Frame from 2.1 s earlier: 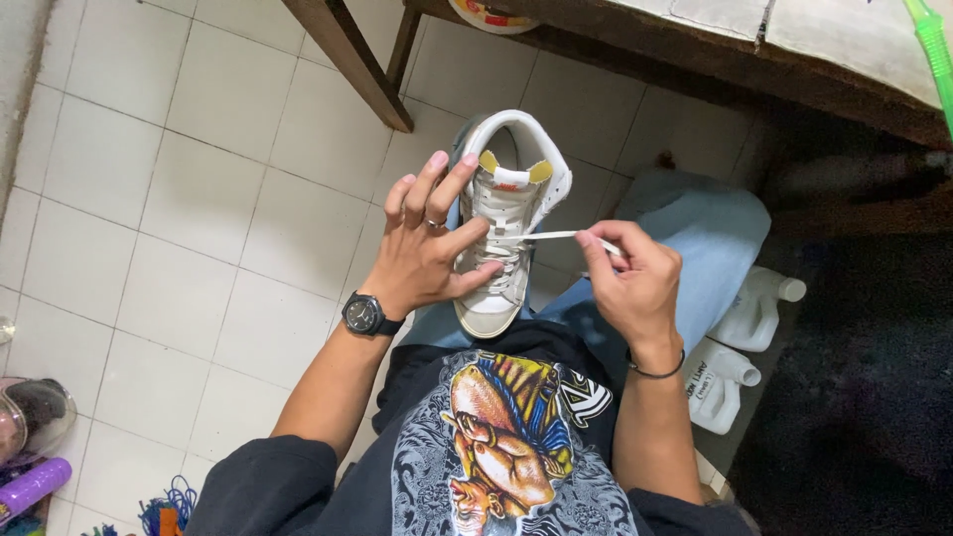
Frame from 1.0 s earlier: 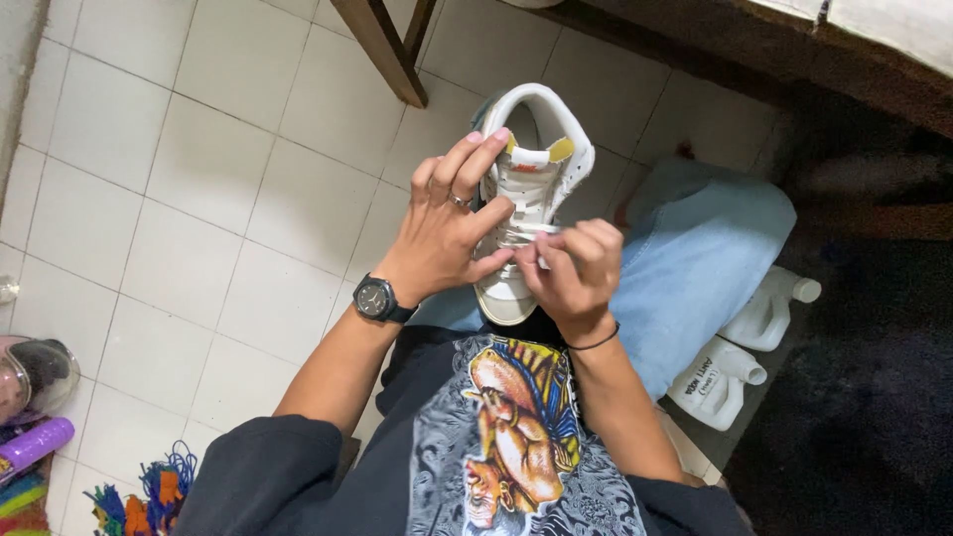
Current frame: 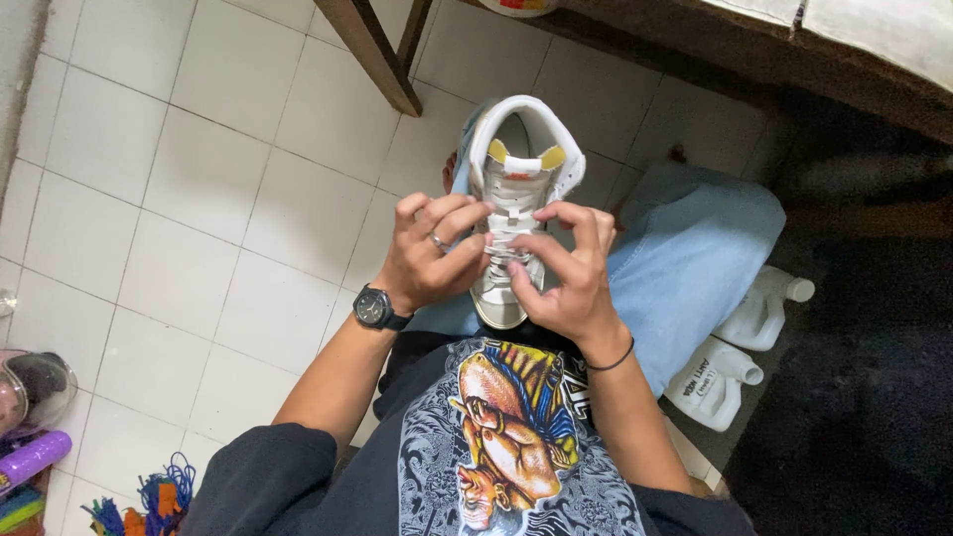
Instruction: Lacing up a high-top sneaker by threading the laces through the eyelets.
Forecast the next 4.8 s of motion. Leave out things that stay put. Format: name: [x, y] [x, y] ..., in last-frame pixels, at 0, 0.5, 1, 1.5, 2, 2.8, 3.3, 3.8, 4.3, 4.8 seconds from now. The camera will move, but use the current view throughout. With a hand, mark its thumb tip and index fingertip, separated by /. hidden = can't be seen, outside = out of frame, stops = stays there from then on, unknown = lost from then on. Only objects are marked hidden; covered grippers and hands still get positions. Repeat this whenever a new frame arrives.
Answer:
white shoelace: [505, 244] [503, 243] [526, 236] [557, 243] [566, 237] [610, 275] [615, 270] [543, 247] stops
left hand: [491, 239]/[481, 246] [480, 237]/[484, 230] [483, 238]/[494, 225] [490, 240]/[486, 238] [532, 258]/[518, 233] [476, 253]/[457, 259] [456, 254]/[435, 263] [543, 216]/[540, 214] [532, 223]/[536, 217] [535, 220]/[532, 228]
right hand: [509, 258]/[513, 245] [518, 234]/[528, 239] [590, 229]/[580, 248] [690, 231]/[684, 276] [658, 253]/[631, 261] [944, 309]/[894, 356] outside/[929, 305] [564, 235]/[561, 234] [555, 242]/[553, 242] [554, 234]/[564, 216]

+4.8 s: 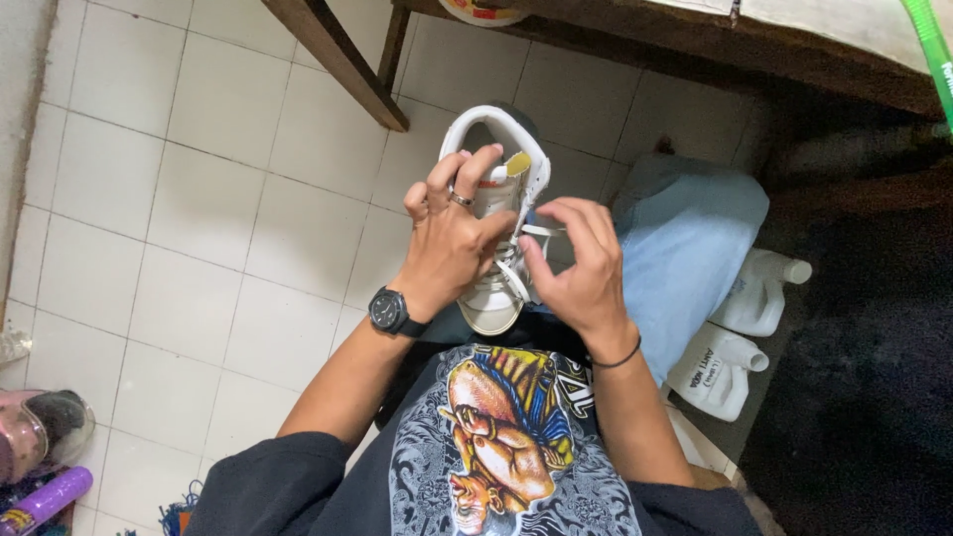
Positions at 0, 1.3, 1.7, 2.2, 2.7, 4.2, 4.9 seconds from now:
white shoelace: [515, 250] [491, 240] [444, 213] [502, 247] [450, 211] [513, 276] [515, 243]
left hand: [510, 222]/[508, 230] [468, 212]/[461, 216] [221, 168]/[221, 164] [509, 219]/[501, 221] [309, 141]/[304, 147] [512, 353]/[556, 334] [470, 192]/[485, 187]
right hand: [527, 234]/[535, 215] [530, 246]/[535, 251] [538, 248]/[531, 243] [528, 248]/[531, 254] [531, 239]/[512, 236] [525, 294]/[533, 293] [645, 233]/[631, 177]

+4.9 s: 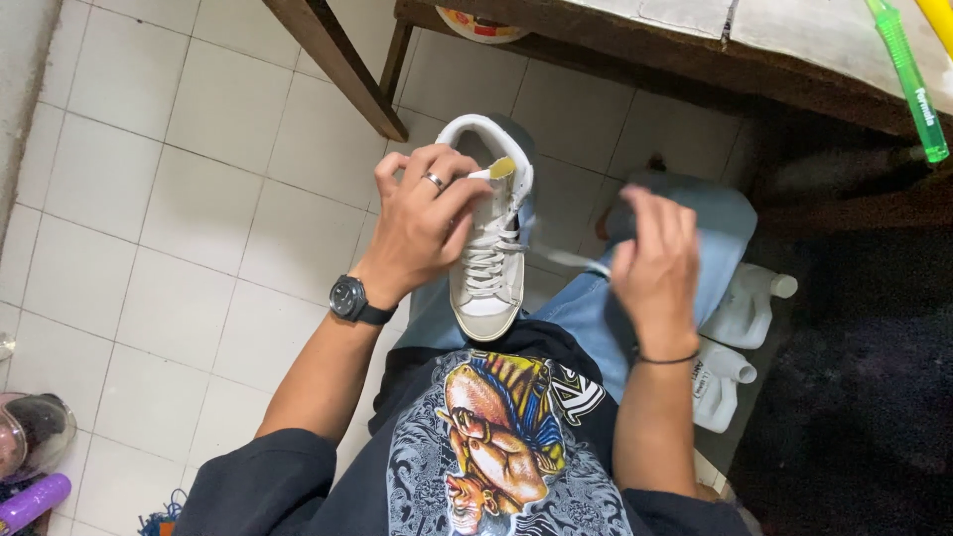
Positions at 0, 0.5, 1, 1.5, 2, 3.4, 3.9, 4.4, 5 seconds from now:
white shoelace: [514, 250] [505, 251] [521, 270] [558, 295] [537, 258] [483, 245] [469, 256] [472, 257] [511, 237]
left hand: [473, 199]/[488, 194] [461, 186]/[482, 195] [504, 270]/[526, 241] [487, 268]/[483, 267] [550, 282]/[555, 276] [452, 246]/[464, 266] [461, 240]/[454, 254] [491, 271]/[467, 223] [462, 269]/[460, 223]
right hand: [640, 243]/[627, 189] [508, 264]/[533, 259] [539, 305]/[554, 317] [760, 368]/[735, 382] [559, 280]/[569, 304] [449, 281]/[457, 286] [473, 234]/[469, 230] [472, 236]/[480, 237] [656, 221]/[670, 212]

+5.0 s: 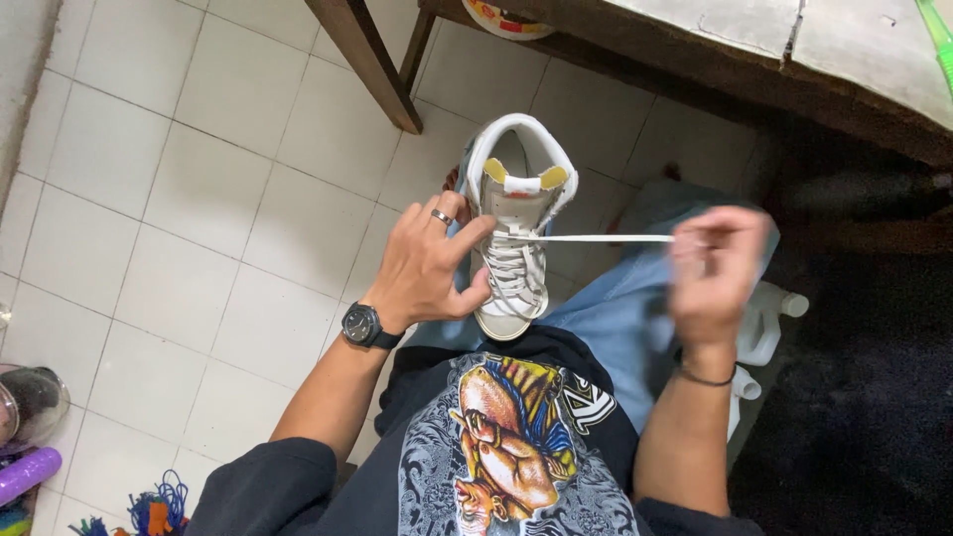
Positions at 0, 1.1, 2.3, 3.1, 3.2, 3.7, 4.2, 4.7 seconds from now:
white high-top sneaker: [514, 226] [514, 225] [507, 230] [539, 163] [509, 145] [398, 142] [453, 158] [558, 180]
white shoelace: [536, 240] [518, 254] [553, 231] [535, 217] [535, 212] [569, 215] [542, 240] [549, 231]
left hand: [486, 269]/[487, 222] [512, 260]/[490, 224] [453, 197]/[474, 207] [466, 225]/[487, 187] [452, 214]/[468, 173] [371, 197]/[374, 164] [416, 223]/[403, 178] [508, 224]/[501, 193]
right hand: [688, 234]/[703, 226] [535, 255]/[550, 261] [645, 236]/[666, 259] [574, 249]/[558, 270] [634, 254]/[617, 278] [899, 293]/[878, 323] [847, 288]/[819, 312] [551, 253]/[554, 253]

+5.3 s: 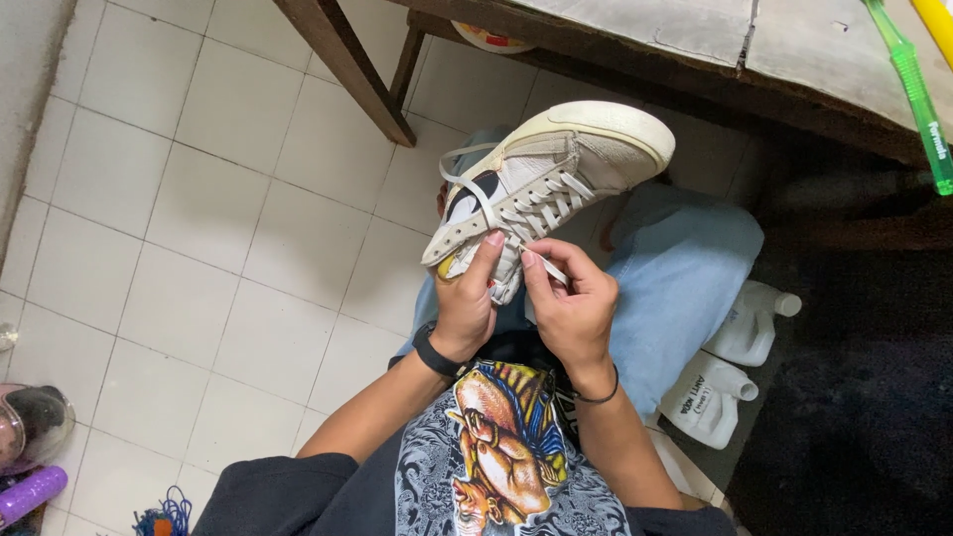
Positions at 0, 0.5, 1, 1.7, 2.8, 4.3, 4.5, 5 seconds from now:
white high-top sneaker: [539, 197] [548, 195] [561, 197] [568, 202] [495, 257] [500, 256] [499, 253] [507, 257]
white shoelace: [526, 238] [532, 233] [546, 229] [549, 229] [529, 267] [519, 266] [536, 253] [588, 257]
left hand: [494, 227]/[484, 205] [488, 227]/[487, 211] [492, 235]/[496, 219] [503, 239]/[503, 217] [515, 215]/[487, 232] [517, 233]/[489, 238] [515, 234]/[491, 230] [551, 275]/[605, 216]
right hand: [530, 258]/[527, 250] [528, 248]/[537, 239] [553, 249]/[551, 240] [550, 250]/[561, 238] [600, 278]/[608, 279] [562, 263]/[567, 280] [647, 218]/[646, 247] [671, 275]/[661, 280]

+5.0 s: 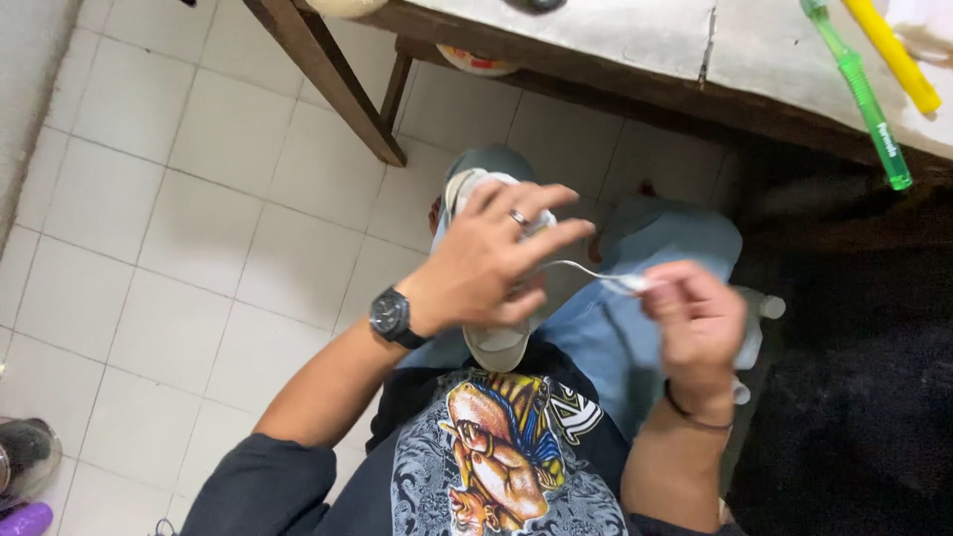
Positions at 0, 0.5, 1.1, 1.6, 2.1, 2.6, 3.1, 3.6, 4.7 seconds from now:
white shoelace: [573, 266] [588, 307] [563, 276] [498, 281] [500, 279] [506, 279] [499, 281] [476, 251] [500, 298]
left hand: [538, 285]/[586, 226] [567, 310]/[555, 308] [519, 274]/[527, 261] [480, 246]/[485, 243] [502, 252]/[498, 248] [506, 243]/[495, 257] [499, 256]/[486, 262] [300, 285]/[331, 302] [463, 337]/[471, 348]
right hand: [652, 281]/[644, 286] [654, 291]/[657, 313] [706, 254]/[691, 274] [517, 261]/[513, 256] [517, 254]/[515, 253] [515, 283]/[529, 282] [518, 271]/[516, 264] [531, 274]/[536, 278] [516, 269]/[518, 263]

